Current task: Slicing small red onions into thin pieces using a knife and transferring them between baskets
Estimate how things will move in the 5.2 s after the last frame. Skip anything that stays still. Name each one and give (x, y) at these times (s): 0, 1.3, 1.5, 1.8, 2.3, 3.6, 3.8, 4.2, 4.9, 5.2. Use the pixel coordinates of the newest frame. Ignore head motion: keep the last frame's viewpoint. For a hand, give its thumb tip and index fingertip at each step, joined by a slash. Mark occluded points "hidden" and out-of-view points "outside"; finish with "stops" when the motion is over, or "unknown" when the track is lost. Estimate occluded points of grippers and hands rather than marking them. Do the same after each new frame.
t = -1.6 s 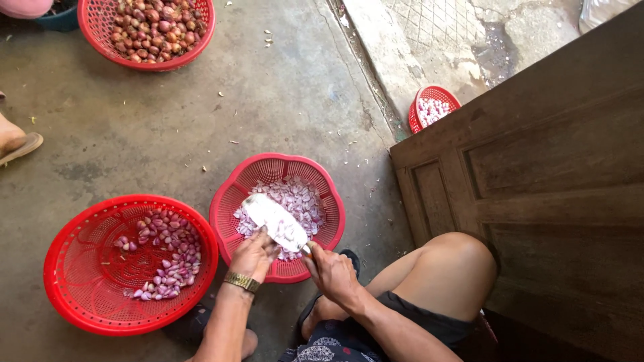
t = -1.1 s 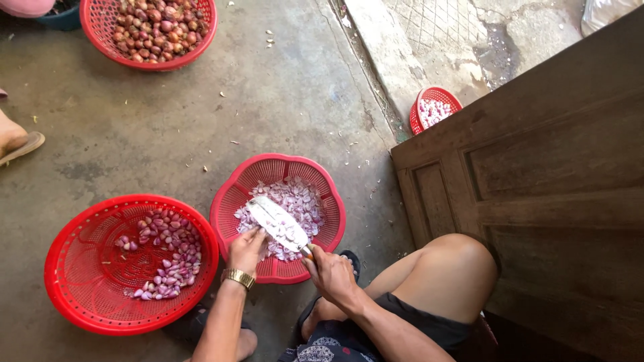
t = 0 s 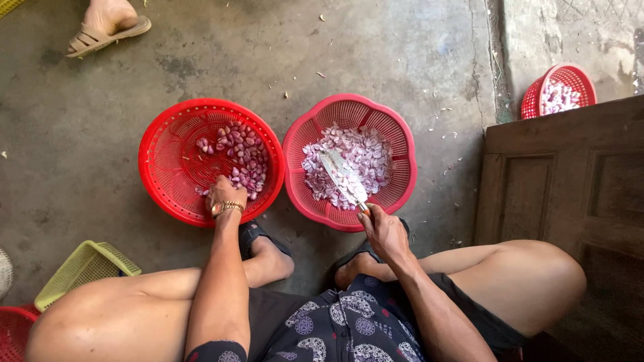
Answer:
handful of peeled small red onions: (234, 184) hidden hidden hidden (315, 193) (322, 192) stops
left hand: (239, 187)/(231, 185) (336, 169)/(341, 175) (316, 165)/(320, 168) (329, 171)/(328, 177) (314, 165)/(309, 177) (322, 166)/(319, 179) (336, 174)/(336, 180) (327, 172)/(324, 171) (331, 169)/(329, 177) (335, 165)/(333, 174)
right hand: (362, 214)/(366, 207) (362, 212)/(366, 210) (356, 226)/(361, 223) (358, 217)/(362, 215) (354, 223)/(362, 221) (360, 219)/(366, 214) (362, 215)/(370, 214) (361, 220)/(369, 218) (362, 219)/(368, 217) (364, 219)/(369, 210)

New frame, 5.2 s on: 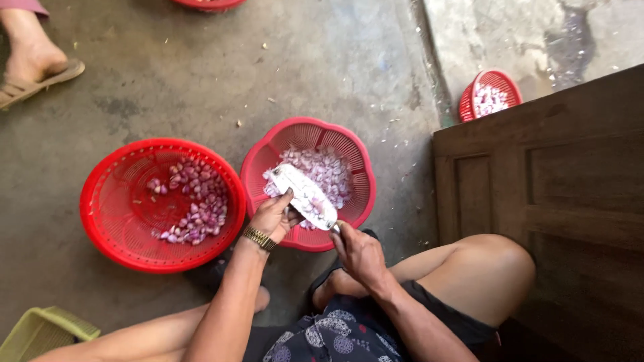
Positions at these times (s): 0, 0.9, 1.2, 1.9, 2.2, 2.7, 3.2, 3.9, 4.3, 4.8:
wide-bladed slicing knife: (307, 199) (313, 196) (314, 196) (313, 196) (314, 197) (319, 191) (311, 198) (331, 174) (329, 171) (323, 177)
left hand: (296, 188)/(296, 197) (291, 194)/(295, 199) (293, 196)/(293, 193) (290, 195)/(290, 190) (288, 194)/(290, 189) (285, 191)/(286, 190) (294, 193)/(299, 197) (315, 198)/(314, 193) (233, 192)/(227, 185) (201, 211)/(198, 208)
right hand: (333, 237)/(337, 228) (335, 230)/(342, 232) (336, 233)/(341, 229) (337, 230)/(346, 233) (338, 231)/(346, 230) (339, 231)/(346, 229) (337, 235)/(341, 228) (350, 218)/(357, 211) (351, 218)/(359, 210) (342, 222)/(350, 219)

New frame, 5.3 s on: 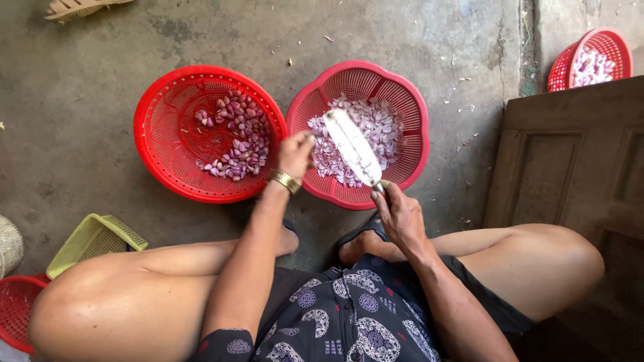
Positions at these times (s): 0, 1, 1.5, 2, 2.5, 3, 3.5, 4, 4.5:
wide-bladed slicing knife: (354, 149) (354, 154) (393, 113) (363, 122) (351, 145) (340, 169) (345, 160) (350, 156) (350, 156)
handful of peeled small red onions: (311, 137) hidden hidden hidden (328, 156) hidden hidden hidden hidden
left hand: (309, 138)/(314, 134) (331, 140)/(335, 151) (371, 139)/(371, 145) (398, 139)/(394, 138) (325, 143)/(330, 146) (305, 133)/(318, 138) (323, 146)/(328, 155) (336, 145)/(339, 158) (336, 146)/(338, 157)
right hand: (372, 191)/(379, 193) (372, 193)/(375, 188) (401, 179)/(399, 167) (383, 179)/(384, 179) (373, 190)/(377, 188) (361, 207)/(370, 202) (364, 203)/(371, 197) (369, 199)/(373, 192) (370, 199)/(377, 195)

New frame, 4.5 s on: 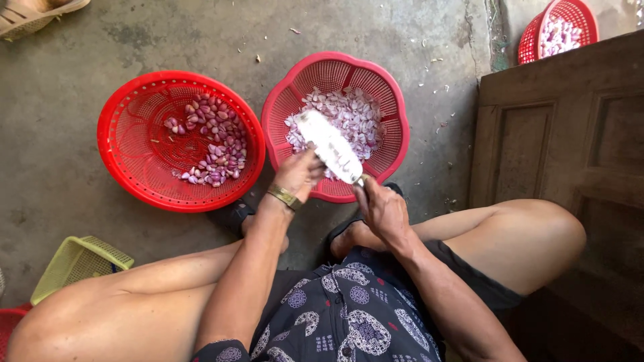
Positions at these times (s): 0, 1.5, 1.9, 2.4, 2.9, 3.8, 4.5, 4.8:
wide-bladed slicing knife: (332, 148) (335, 137) (326, 141) (321, 159) (328, 147) (328, 155) (363, 123) (354, 120)
handful of peeled small red onions: hidden (213, 149) (283, 129) hidden hidden (306, 163) hidden hidden
left hand: (316, 140)/(319, 151) (213, 151)/(214, 154) (279, 125)/(281, 117) (302, 138)/(301, 134) (313, 141)/(318, 148) (312, 137)/(309, 146) (285, 135)/(289, 136) (317, 140)/(311, 136)
right hand: (356, 190)/(363, 185) (354, 179)/(362, 183) (351, 184)/(354, 181) (349, 196)/(359, 194) (352, 188)/(357, 181) (352, 196)/(361, 194) (374, 175)/(363, 180) (369, 173)/(361, 176)

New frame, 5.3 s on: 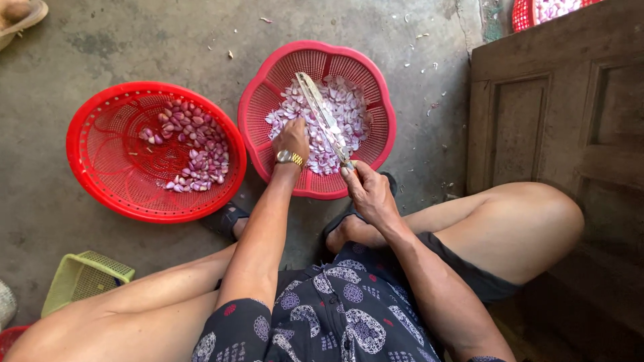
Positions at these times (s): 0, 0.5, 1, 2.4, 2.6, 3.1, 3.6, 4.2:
wide-bladed slicing knife: (324, 121) (322, 124) (307, 150) (310, 147) (322, 124) stops
left hand: (305, 136)/(304, 130) (296, 131)/(300, 134) (278, 135)/(285, 140) (291, 136)/(299, 144) (314, 151)/(315, 145) (221, 157)/(222, 153) (241, 130)/(244, 128) (205, 161)/(206, 158)
right hand: (347, 169)/(347, 178) (343, 172)/(349, 179) (339, 190)/(346, 183) (342, 185)/(352, 183) (346, 171)/(354, 164) (343, 172)/(351, 167) stops

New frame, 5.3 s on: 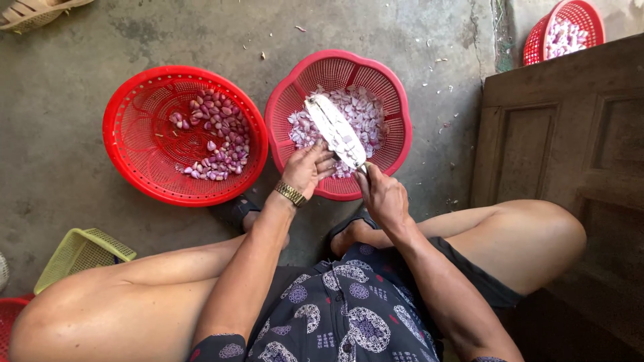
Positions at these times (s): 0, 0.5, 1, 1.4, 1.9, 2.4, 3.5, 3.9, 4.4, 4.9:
wide-bladed slicing knife: (337, 133) (326, 151) (329, 148) (341, 133) (334, 137) (337, 137) (330, 145) (328, 153) (332, 149) (332, 147)
handful of peeled small red onions: hidden hidden hidden hidden hidden (295, 134) (306, 151) (310, 158) (314, 158) (317, 159)
left hand: (318, 134)/(321, 146) (316, 133)/(313, 138) (317, 131)/(320, 134) (247, 126)/(245, 124) (240, 143)/(235, 136) (296, 124)/(297, 127) (313, 129)/(318, 142) (320, 136)/(317, 141) stops
right hand: (357, 179)/(363, 173) (353, 191)/(359, 185) (356, 189)/(361, 181) (360, 178)/(365, 175) (353, 178)/(362, 183) (355, 179)/(362, 184) (354, 187)/(361, 183) (354, 193)/(360, 189) (354, 191)/(362, 188) (357, 190)/(362, 182)

